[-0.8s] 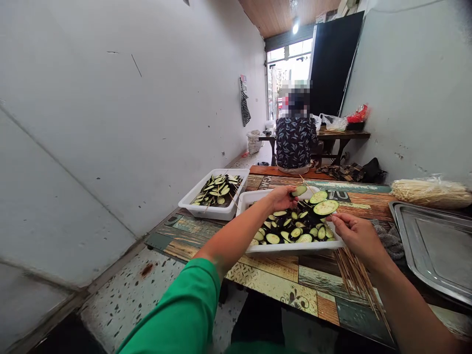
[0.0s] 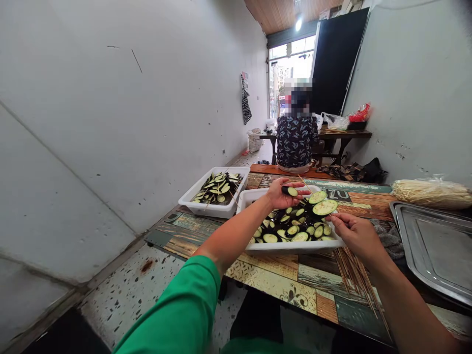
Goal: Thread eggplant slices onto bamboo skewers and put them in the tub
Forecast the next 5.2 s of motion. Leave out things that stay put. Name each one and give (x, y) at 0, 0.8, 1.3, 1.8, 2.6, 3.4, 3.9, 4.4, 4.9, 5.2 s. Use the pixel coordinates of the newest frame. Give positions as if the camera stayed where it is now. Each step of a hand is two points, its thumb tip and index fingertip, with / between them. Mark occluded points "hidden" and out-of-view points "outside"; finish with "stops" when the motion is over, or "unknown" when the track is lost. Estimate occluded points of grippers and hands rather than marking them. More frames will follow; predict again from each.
eggplant slice: (291, 191) (291, 181) (291, 178) (290, 177) (295, 177) (304, 182) (320, 185) (317, 187) stops
left hand: (293, 180)/(304, 184) (287, 185)/(288, 182) (287, 179)/(287, 177) (285, 179)/(287, 177) (291, 179)/(290, 178) (304, 186)/(302, 186) (291, 196)/(292, 195) (304, 212)/(302, 213) (295, 189)/(297, 186) (295, 184)/(295, 185)

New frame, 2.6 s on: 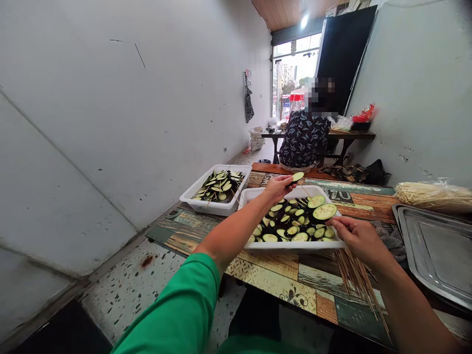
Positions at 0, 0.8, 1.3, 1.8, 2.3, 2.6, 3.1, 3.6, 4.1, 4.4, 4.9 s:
bamboo skewer with eggplant slices: (322, 208) (323, 208) (329, 198) (326, 201) (324, 201) (325, 200) (323, 201) (315, 205) stops
eggplant slice: (316, 202) (319, 201) (327, 193) (324, 195) (322, 197) (322, 196) (320, 197) (312, 202) stops
eggplant slice: (297, 177) (306, 182) (323, 185) (320, 187) (317, 189) (317, 188) (316, 188) (306, 194) (306, 194) stops
eggplant slice: hidden hidden hidden hidden (295, 187) (297, 185) (291, 189) (288, 177) (290, 176) (291, 176) (295, 177)
left hand: (294, 178)/(293, 177) (307, 186)/(304, 186) (293, 196)/(293, 195) (306, 212)/(303, 213) (297, 189)/(299, 186) (298, 184)/(298, 185) (293, 188)/(295, 185) (286, 179)/(287, 178) (287, 179)/(288, 178) (289, 178)/(289, 177) (294, 181)/(294, 179)
right hand: (331, 222)/(326, 228) (332, 221)/(327, 228) (338, 215)/(331, 216) (336, 217)/(329, 219) (335, 218)/(328, 220) (335, 217)/(328, 220) (334, 218)/(328, 219) (329, 222)/(323, 225) stops

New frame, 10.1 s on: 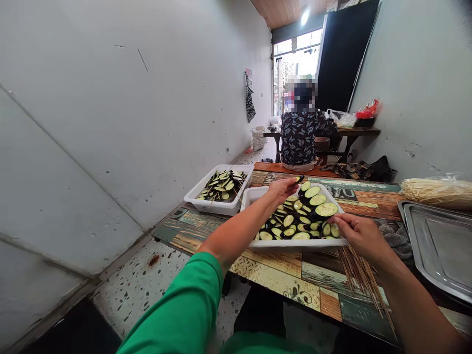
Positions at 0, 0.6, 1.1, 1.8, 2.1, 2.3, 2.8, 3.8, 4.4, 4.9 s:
bamboo skewer with eggplant slices: (319, 201) (323, 192) (321, 188) (321, 189) (318, 190) (342, 181) (325, 187) (316, 191) stops
eggplant slice: (318, 200) (324, 192) (321, 188) (321, 189) (317, 190) (342, 181) (325, 187) (316, 190) (316, 192) (312, 193)
eggplant slice: (312, 192) (320, 184) (317, 178) (313, 182) (310, 183) (336, 172) (318, 177) (308, 183) (307, 184) (305, 185)
eggplant slice: (305, 186) (315, 177) (311, 170) (305, 176) (302, 176) (329, 164) (310, 170) (301, 176) (300, 175) (296, 178)
small eggplant slice: (299, 179) (308, 174) (304, 166) (300, 170) (297, 170) (283, 174) hidden hidden hidden hidden
left hand: (297, 179)/(295, 180) (311, 179)/(314, 184) (309, 177)/(311, 176) (300, 174)/(301, 172) (294, 168)/(294, 169) (288, 173)/(288, 177) (315, 176)/(313, 178) (306, 172)/(299, 178) (305, 172)/(299, 177) (303, 173)/(292, 180)
right hand: (333, 219)/(330, 228) (337, 214)/(329, 217) (336, 215)/(330, 211) (346, 211)/(340, 204) (345, 211)/(337, 206) (357, 207)/(350, 204) (343, 211)/(338, 206) (339, 213)/(333, 209) (336, 213)/(330, 213) (337, 215)/(331, 209)

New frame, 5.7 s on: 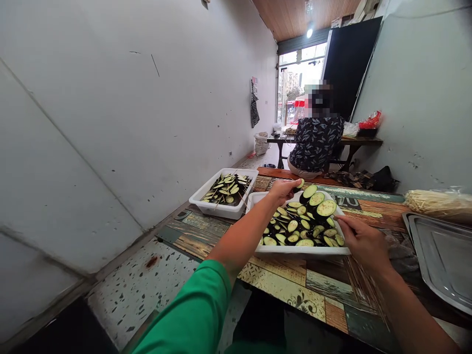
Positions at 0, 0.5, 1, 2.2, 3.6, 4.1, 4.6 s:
bamboo skewer with eggplant slices: (317, 200) (317, 199) (319, 196) (317, 194) hidden (223, 182) (223, 182)
bamboo skewer: hidden hidden hidden hidden hidden (354, 231) (375, 211)
left hand: (306, 180)/(295, 186) (305, 178)/(296, 186) (316, 187)/(310, 187) (334, 201)/(329, 199) unknown

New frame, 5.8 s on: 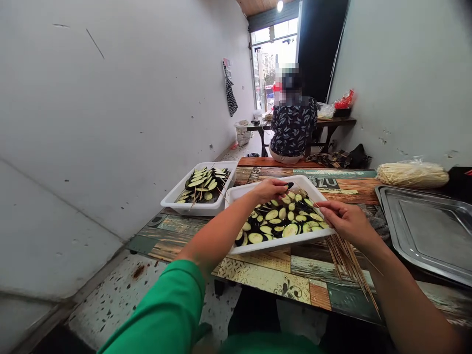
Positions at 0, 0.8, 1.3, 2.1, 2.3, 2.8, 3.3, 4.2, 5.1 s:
eggplant slice: (288, 185) (292, 183) (293, 183) (305, 188) (318, 198) (320, 196) (318, 198) (310, 206) (311, 204)
left hand: (290, 189)/(290, 187) (288, 183)/(288, 182) (290, 183)/(289, 182) (303, 193)/(302, 192) (313, 197)/(310, 197) (303, 194)/(302, 195) unknown

